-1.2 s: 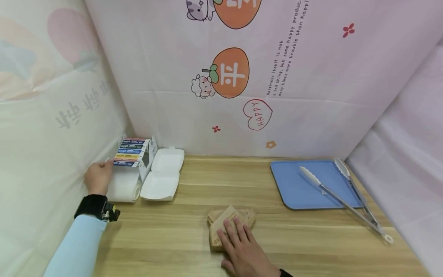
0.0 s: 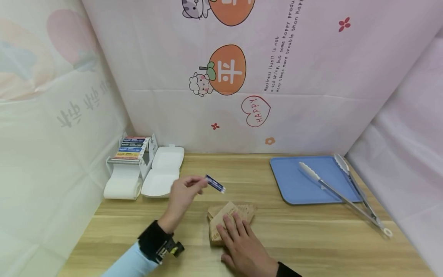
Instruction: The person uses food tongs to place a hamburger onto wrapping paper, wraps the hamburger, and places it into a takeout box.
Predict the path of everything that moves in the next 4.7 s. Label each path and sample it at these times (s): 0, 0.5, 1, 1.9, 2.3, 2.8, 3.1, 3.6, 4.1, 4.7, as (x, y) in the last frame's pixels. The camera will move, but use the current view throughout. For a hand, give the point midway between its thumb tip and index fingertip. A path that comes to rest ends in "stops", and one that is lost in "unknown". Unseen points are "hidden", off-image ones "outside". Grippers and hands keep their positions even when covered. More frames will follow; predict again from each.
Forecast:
dark blue label sticker: (215, 184) (236, 199) (236, 204) (230, 205) (229, 205) (227, 206) (229, 206) stops
left hand: (211, 181) (232, 194) (230, 203) (227, 211) (225, 212) (223, 213) (230, 211) (230, 216) stops
right hand: (223, 241) (224, 241) (223, 239) (232, 223) stops

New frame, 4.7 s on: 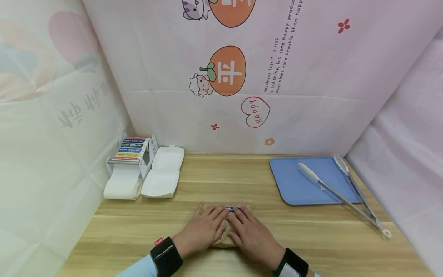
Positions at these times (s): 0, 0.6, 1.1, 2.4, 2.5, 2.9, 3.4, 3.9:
hamburger wrapped in brown paper: (227, 226) (228, 226) (233, 226) (249, 227) (250, 227) (257, 227) (262, 227) (268, 228)
dark blue label sticker: (230, 209) (226, 208) (233, 208) (249, 209) (250, 209) (257, 209) (262, 210) (268, 211)
white and green clamshell takeout box: (164, 171) (164, 171) (164, 170) (187, 188) (191, 190) (204, 197) (215, 205) (218, 207)
left hand: (231, 218) (222, 210) (180, 191) (200, 221) (203, 224) (214, 237) (228, 248) (233, 250)
right hand: (232, 224) (233, 226) (239, 226) (256, 226) (257, 226) (264, 226) unknown

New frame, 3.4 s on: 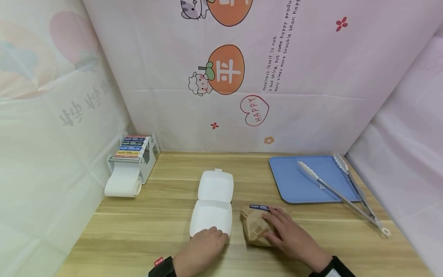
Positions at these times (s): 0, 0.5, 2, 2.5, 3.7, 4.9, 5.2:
hamburger wrapped in brown paper: (260, 225) (266, 225) (274, 228) (275, 228) (248, 214) (220, 226) (220, 229)
dark blue label sticker: (260, 208) (266, 209) (272, 210) (273, 210) (247, 196) (219, 208) (220, 210)
left hand: (226, 245) (231, 247) (262, 217) (267, 216) (241, 203) (212, 217) (212, 226)

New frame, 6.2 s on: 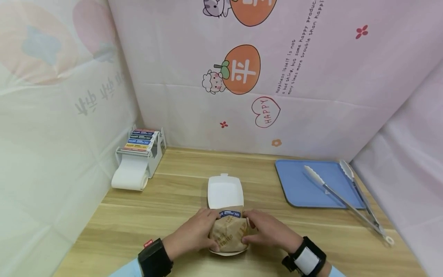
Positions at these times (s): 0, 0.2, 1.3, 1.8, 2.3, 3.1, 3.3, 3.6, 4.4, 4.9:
hamburger wrapped in brown paper: (229, 230) (228, 228) (229, 222) (230, 219) (232, 224) (234, 226) (233, 231) (233, 230) (241, 220) (241, 231)
left hand: (225, 233) (225, 231) (222, 231) (223, 235) (222, 235) (223, 235) (224, 236) (224, 234) (215, 232) (206, 194)
right hand: (244, 229) (243, 231) (243, 229) (243, 235) (241, 234) (241, 235) (241, 234) (243, 232) (253, 226) (256, 197)

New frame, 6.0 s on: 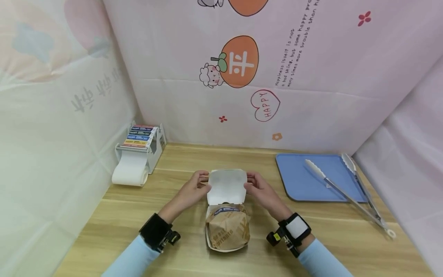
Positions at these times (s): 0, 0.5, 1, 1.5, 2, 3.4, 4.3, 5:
hamburger wrapped in brown paper: (228, 227) (228, 227) (228, 227) (230, 240) hidden hidden hidden hidden
white and green clamshell takeout box: (227, 202) (229, 217) (227, 229) (230, 221) (231, 215) (228, 210) stops
left hand: (214, 179) (216, 206) (213, 223) (219, 224) (222, 216) (221, 208) (221, 198) (223, 201)
right hand: (248, 178) (250, 205) (248, 223) (248, 218) (249, 214) (247, 206) (247, 198) (240, 199)

